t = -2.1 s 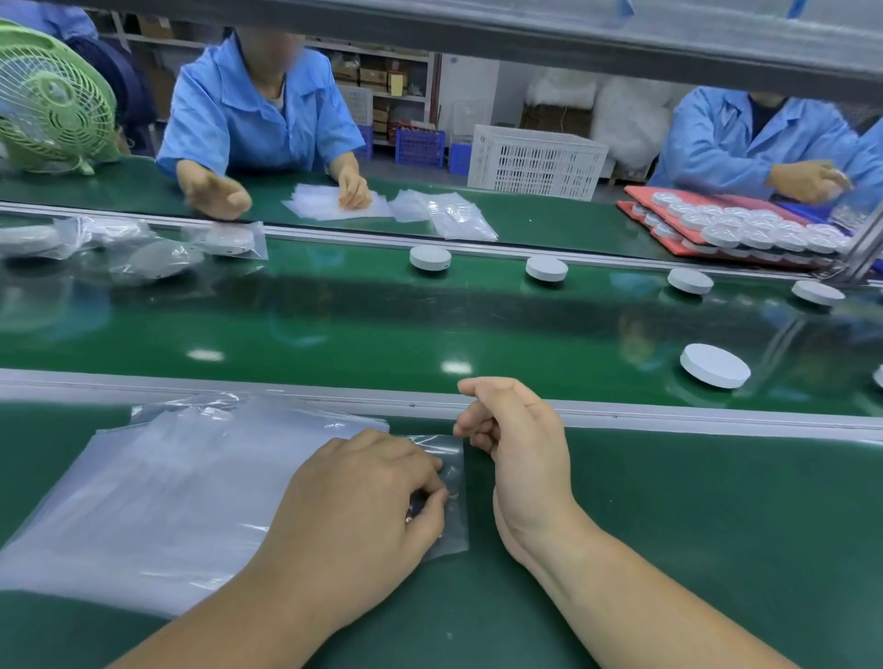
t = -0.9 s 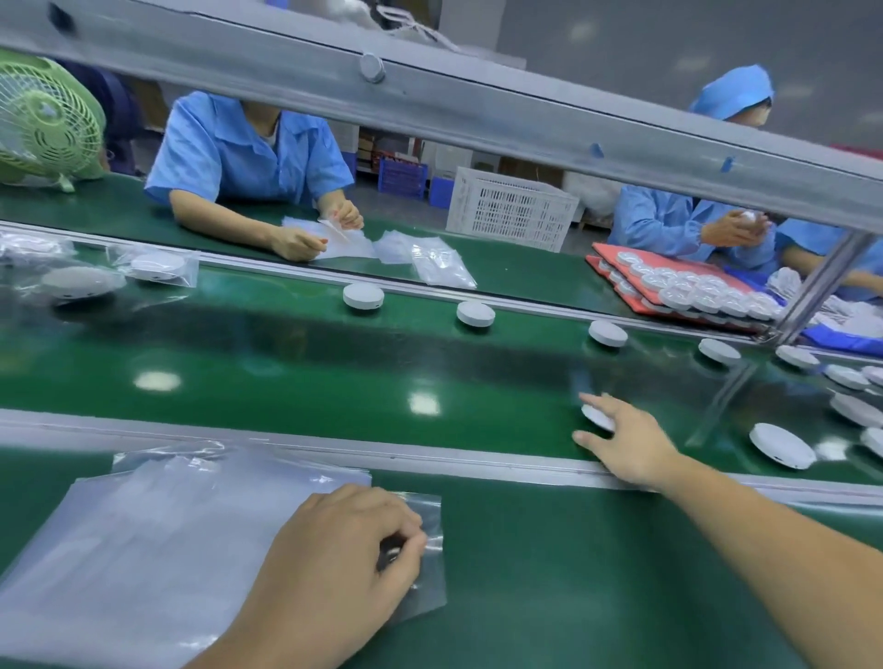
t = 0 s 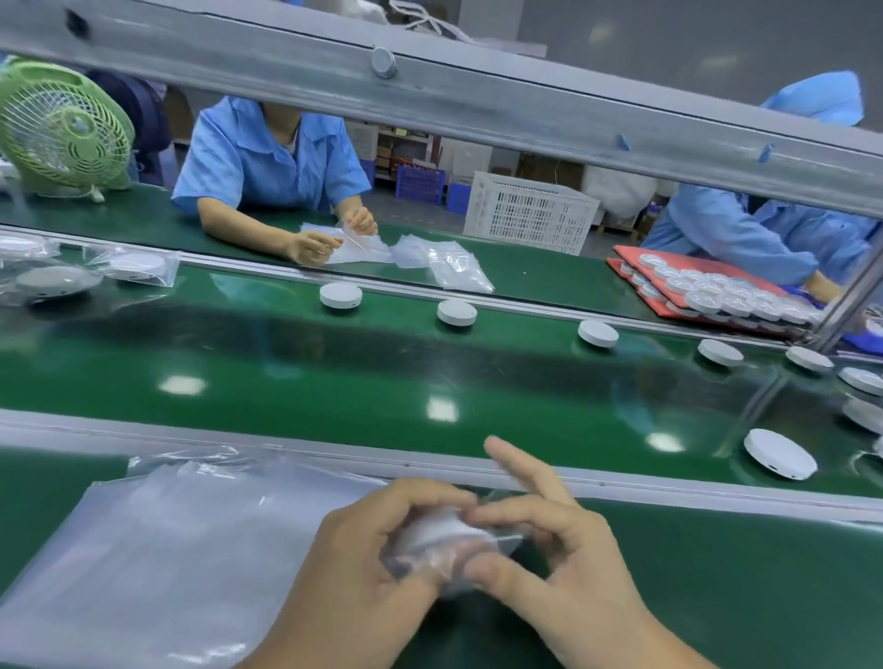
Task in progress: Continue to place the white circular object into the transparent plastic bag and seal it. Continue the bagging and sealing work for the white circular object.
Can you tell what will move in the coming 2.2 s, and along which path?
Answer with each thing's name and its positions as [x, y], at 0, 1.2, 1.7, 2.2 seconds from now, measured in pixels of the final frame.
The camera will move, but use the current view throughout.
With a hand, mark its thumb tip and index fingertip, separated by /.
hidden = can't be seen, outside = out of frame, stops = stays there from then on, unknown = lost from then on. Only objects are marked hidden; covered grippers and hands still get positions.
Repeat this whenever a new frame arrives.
white round disc: [441, 538] [485, 349] stops
white round disc: [780, 454] [701, 436] [657, 425] [445, 533]
clear plastic bag: [448, 543] [487, 352] stops
clear plastic bag: hidden [429, 556] [421, 542] [448, 543]
left hand: [468, 554]/[471, 502] [437, 587]/[435, 591] [427, 552]/[429, 571] [486, 604]/[471, 495]
right hand: [461, 566]/[458, 525] [671, 435]/[683, 416] [663, 420]/[672, 431] [475, 504]/[474, 485]

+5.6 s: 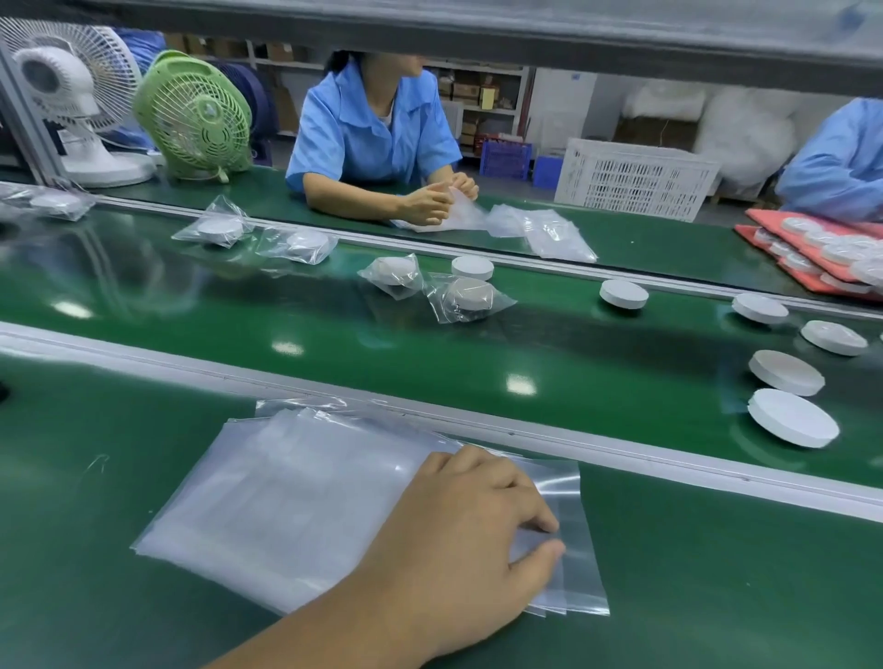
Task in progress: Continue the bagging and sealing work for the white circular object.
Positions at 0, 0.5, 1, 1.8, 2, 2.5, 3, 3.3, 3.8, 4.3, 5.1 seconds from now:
white round disc: [792, 418] [792, 418] [792, 418] [606, 489] [619, 480] [543, 394] [541, 271] [503, 263] stops
white round disc: [786, 371] [786, 371] [786, 371] [786, 371] [786, 371] [786, 371] [786, 371] [531, 314] [613, 409] [608, 479] [505, 269]
clear plastic bag: [559, 531] [559, 531] [555, 526] [537, 502] [541, 498] [548, 449] [539, 278] [507, 268] stops
clear plastic bag: hidden hidden hidden hidden hidden hidden hidden hidden [500, 342] hidden [503, 282]

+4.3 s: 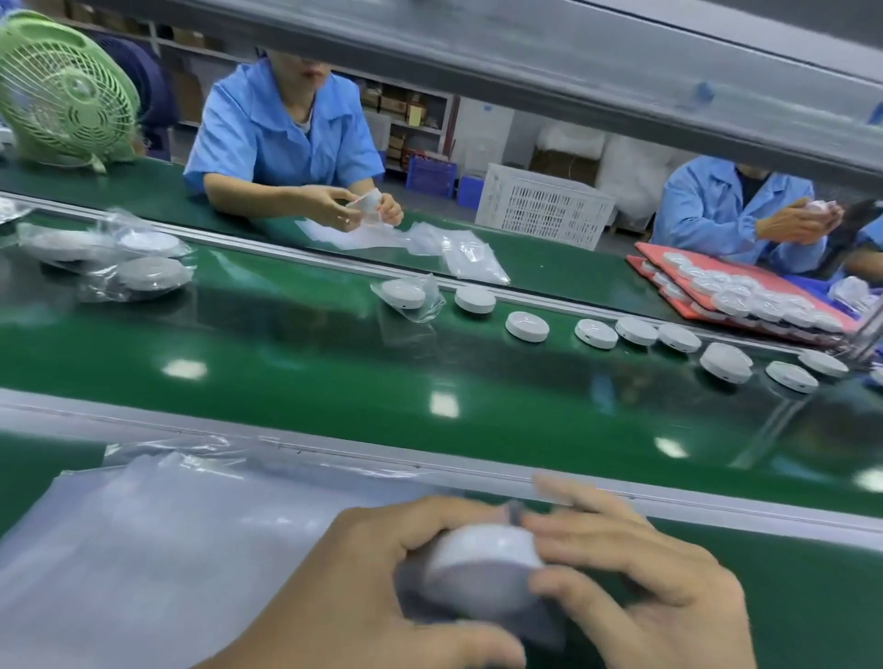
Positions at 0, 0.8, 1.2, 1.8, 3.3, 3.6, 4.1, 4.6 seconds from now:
white round disc: [480, 566] [409, 296] [275, 309] stops
clear plastic bag: hidden [409, 309] [272, 318] stops
left hand: [520, 632]/[519, 526] [453, 616]/[431, 611] [436, 587]/[434, 579] [437, 575]/[437, 564] [446, 576]/[450, 558] [449, 577]/[449, 560] [448, 577]/[448, 562] [463, 578]/[465, 565]
right hand: [491, 597]/[498, 585] [428, 343]/[419, 342] [466, 506]/[459, 510] [469, 491]/[467, 498] [472, 485]/[466, 482] stops

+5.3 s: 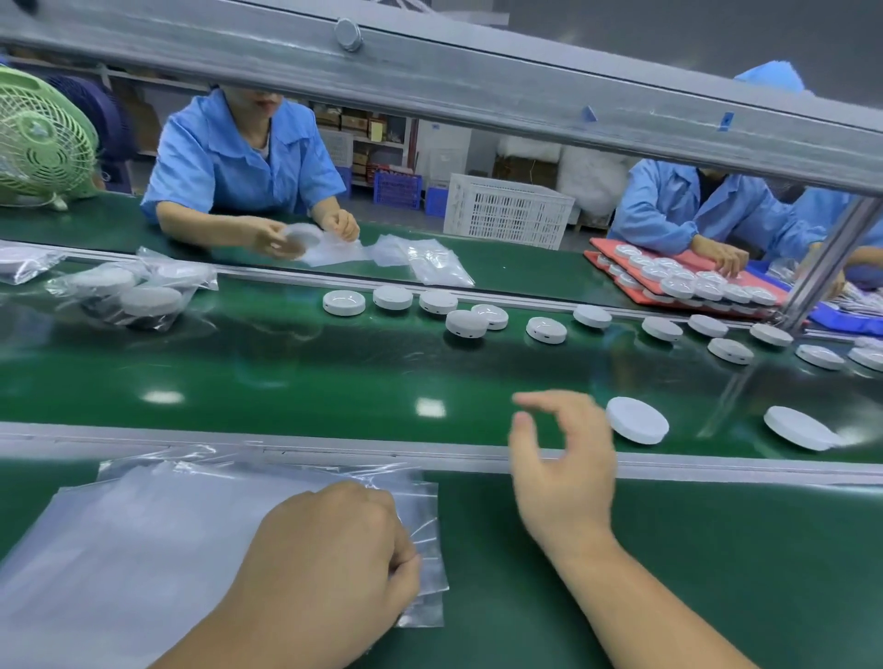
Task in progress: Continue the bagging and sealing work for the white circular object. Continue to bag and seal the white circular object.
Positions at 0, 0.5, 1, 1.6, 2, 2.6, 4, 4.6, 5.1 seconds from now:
white round disc: [636, 419] [571, 415] [454, 493] [468, 331] [415, 323] stops
white round disc: [800, 428] [800, 428] [800, 428] [800, 428] [800, 428] [664, 410] [491, 512] [492, 477] [429, 383]
clear plastic bag: [414, 531] [409, 522] [442, 521] [471, 337] [414, 328] stops
clear plastic bag: hidden hidden hidden hidden hidden [448, 528] [428, 515] [465, 499] [430, 379]
left hand: [417, 546]/[419, 539] [411, 520]/[414, 526] [479, 567]/[470, 466] [407, 383]/[385, 345] [365, 406]/[336, 384] [459, 506]/[437, 503] [448, 553]/[457, 523] [496, 601]/[500, 495] [432, 495]/[431, 450]
right hand: [515, 419]/[510, 400] [585, 435]/[571, 406] [464, 520]/[472, 486] [480, 327]/[465, 325] [436, 371]/[433, 365] [651, 419]/[659, 402] [501, 539]/[502, 502] [507, 531]/[519, 514] [461, 385]/[465, 384]

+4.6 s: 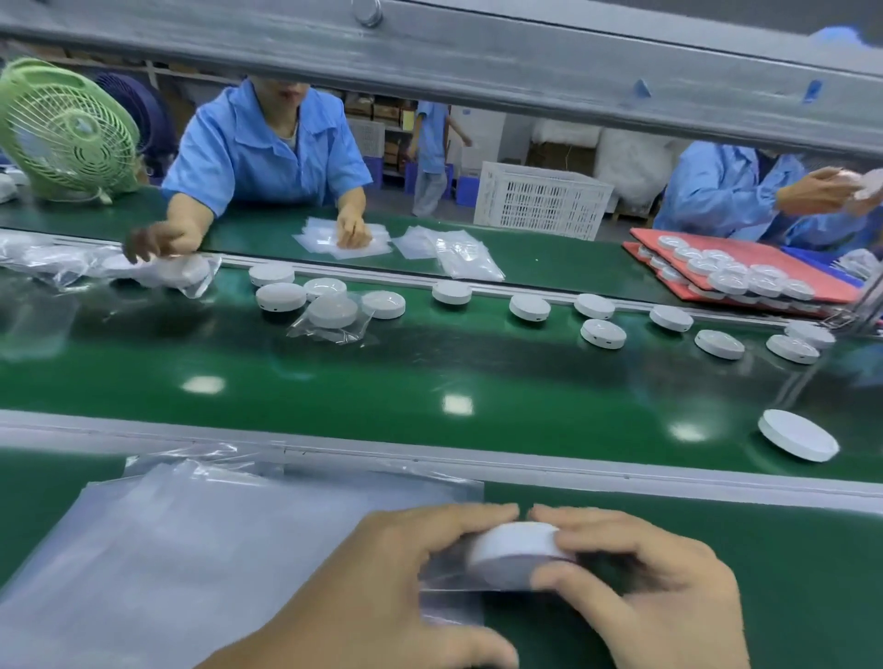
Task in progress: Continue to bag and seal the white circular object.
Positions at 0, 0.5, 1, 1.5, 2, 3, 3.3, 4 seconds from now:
white round disc: [517, 552] [453, 410] [417, 324] stops
white round disc: [797, 435] [797, 435] [797, 435] [665, 448] [443, 557] [474, 340] stops
clear plastic bag: [483, 563] [449, 396] [417, 328] stops
clear plastic bag: hidden hidden [464, 529] [447, 542] [470, 560] [474, 345] stops
left hand: [520, 639]/[527, 518] [452, 512]/[452, 463] [479, 611]/[490, 598] [452, 548]/[449, 551] [516, 601]/[519, 489] [480, 618]/[477, 599] [481, 605]/[472, 597] [479, 591]/[468, 592]
right hand: [534, 562]/[548, 541] [487, 391]/[491, 391] [541, 354]/[552, 353] [649, 454]/[635, 425] [502, 548]/[504, 511] [453, 478]/[451, 463] [457, 498]/[453, 487] [463, 500]/[467, 489]

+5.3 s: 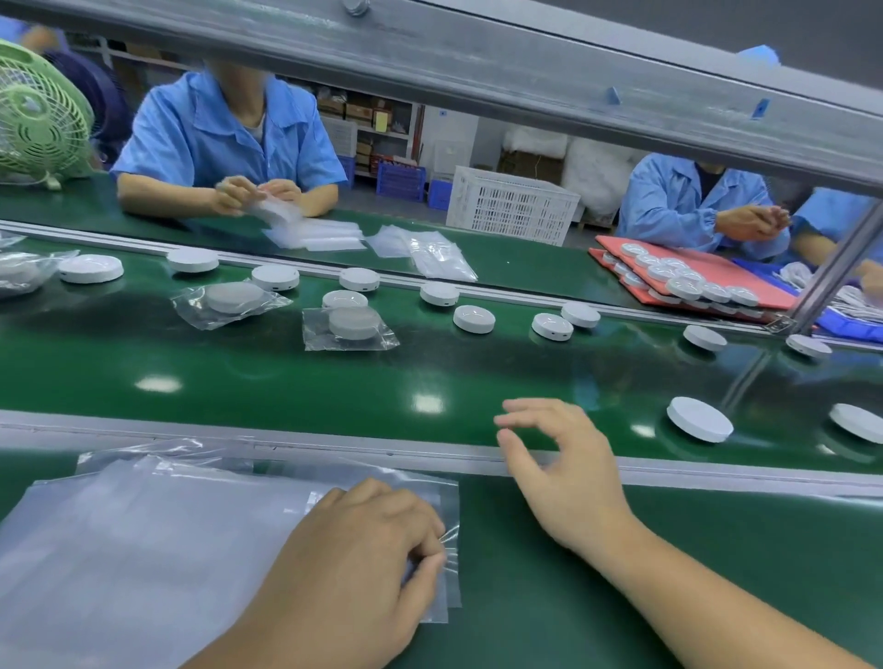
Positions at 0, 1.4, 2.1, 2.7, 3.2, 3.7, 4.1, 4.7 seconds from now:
white round disc: [700, 419] [434, 535] [414, 325] stops
white round disc: [858, 422] [858, 422] [858, 422] [858, 422] [858, 422] [858, 422] [858, 422] [576, 398]
clear plastic bag: [428, 531] [427, 512] [411, 332] stops
left hand: [447, 559]/[427, 576] [428, 464]/[416, 423] [448, 595]/[447, 573] [460, 564]/[446, 544] [465, 561]/[464, 551] [463, 560]/[447, 566] [444, 554]/[443, 543] [415, 566]/[417, 572]
right hand: [502, 437]/[493, 424] [431, 506]/[448, 493] [414, 444]/[408, 422] [445, 527]/[444, 500] [451, 523]/[450, 502] [454, 523]/[452, 505] [575, 418]/[597, 371] [606, 408]/[572, 387]

